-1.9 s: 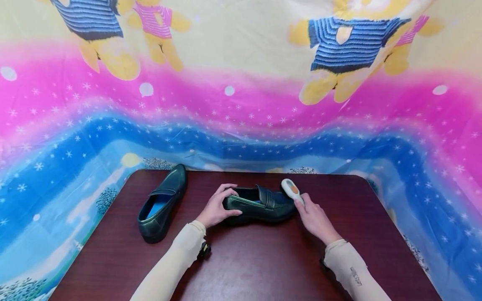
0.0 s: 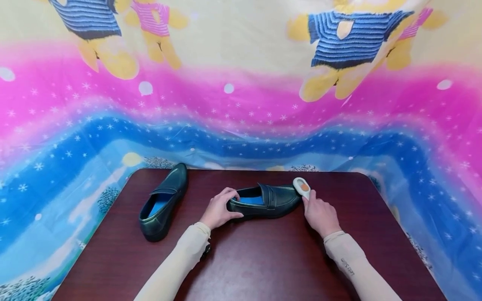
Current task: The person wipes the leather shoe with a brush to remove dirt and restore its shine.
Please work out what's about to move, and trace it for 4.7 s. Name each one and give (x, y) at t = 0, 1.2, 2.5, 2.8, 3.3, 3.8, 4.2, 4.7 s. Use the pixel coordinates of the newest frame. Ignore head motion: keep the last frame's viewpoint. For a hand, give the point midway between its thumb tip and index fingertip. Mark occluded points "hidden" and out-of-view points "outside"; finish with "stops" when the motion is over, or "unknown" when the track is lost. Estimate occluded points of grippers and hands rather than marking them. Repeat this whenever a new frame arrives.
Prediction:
white shoe brush: (304, 190) (305, 186) (279, 185) (299, 184) (282, 181) (301, 183) (305, 182) (301, 178)
left hand: (244, 209) (244, 209) (244, 209) (243, 209) (243, 209) (243, 209) (244, 201) (244, 197)
right hand: (310, 199) (310, 194) (285, 188) (305, 190) (287, 187) (305, 186) (311, 186) (307, 183)

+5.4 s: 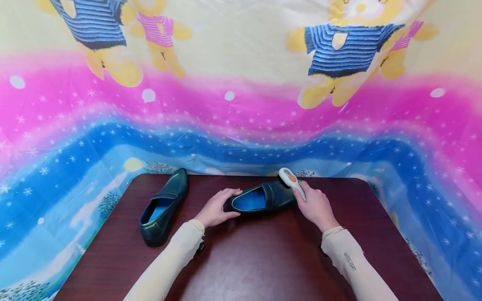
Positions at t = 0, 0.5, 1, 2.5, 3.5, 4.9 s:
dark green leather loafer: (262, 199) (264, 209) (265, 216) (267, 195) (262, 201) (266, 197)
white shoe brush: (293, 182) (287, 181) (285, 186) (257, 193) (269, 193) (258, 207)
left hand: (243, 204) (244, 224) (238, 215) (237, 188) stops
right hand: (298, 187) (292, 190) (290, 194) (264, 200) (273, 199) (266, 214)

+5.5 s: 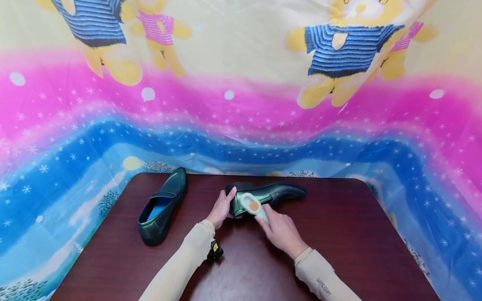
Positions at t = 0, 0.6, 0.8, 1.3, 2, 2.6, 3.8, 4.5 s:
white shoe brush: (256, 207) (272, 199) (262, 197) (278, 193) (266, 197) (300, 190) (296, 187) (302, 190)
right hand: (262, 216) (276, 207) (267, 204) (282, 198) (273, 202) (302, 195) (298, 194) (305, 198)

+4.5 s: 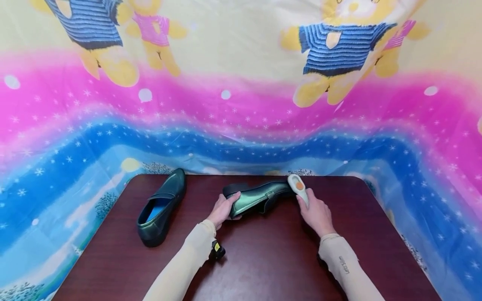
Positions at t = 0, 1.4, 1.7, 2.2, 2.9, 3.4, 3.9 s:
white shoe brush: (300, 188) (303, 180) (279, 182) (300, 180) (296, 177) (301, 178) (316, 183)
right hand: (303, 196) (304, 189) (286, 191) (304, 188) (299, 185) (303, 186) (318, 190)

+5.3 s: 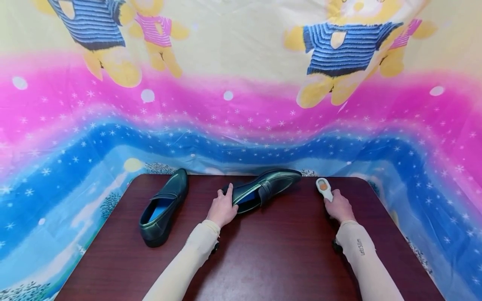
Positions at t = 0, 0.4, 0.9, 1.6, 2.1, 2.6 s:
dark green leather loafer: (264, 189) (263, 189) (263, 189) (263, 189) (245, 201) (236, 203)
left hand: (237, 194) (237, 194) (237, 194) (237, 196) (231, 200) (228, 220)
right hand: (333, 198) (336, 199) (335, 198) (306, 195) (268, 201) (250, 202)

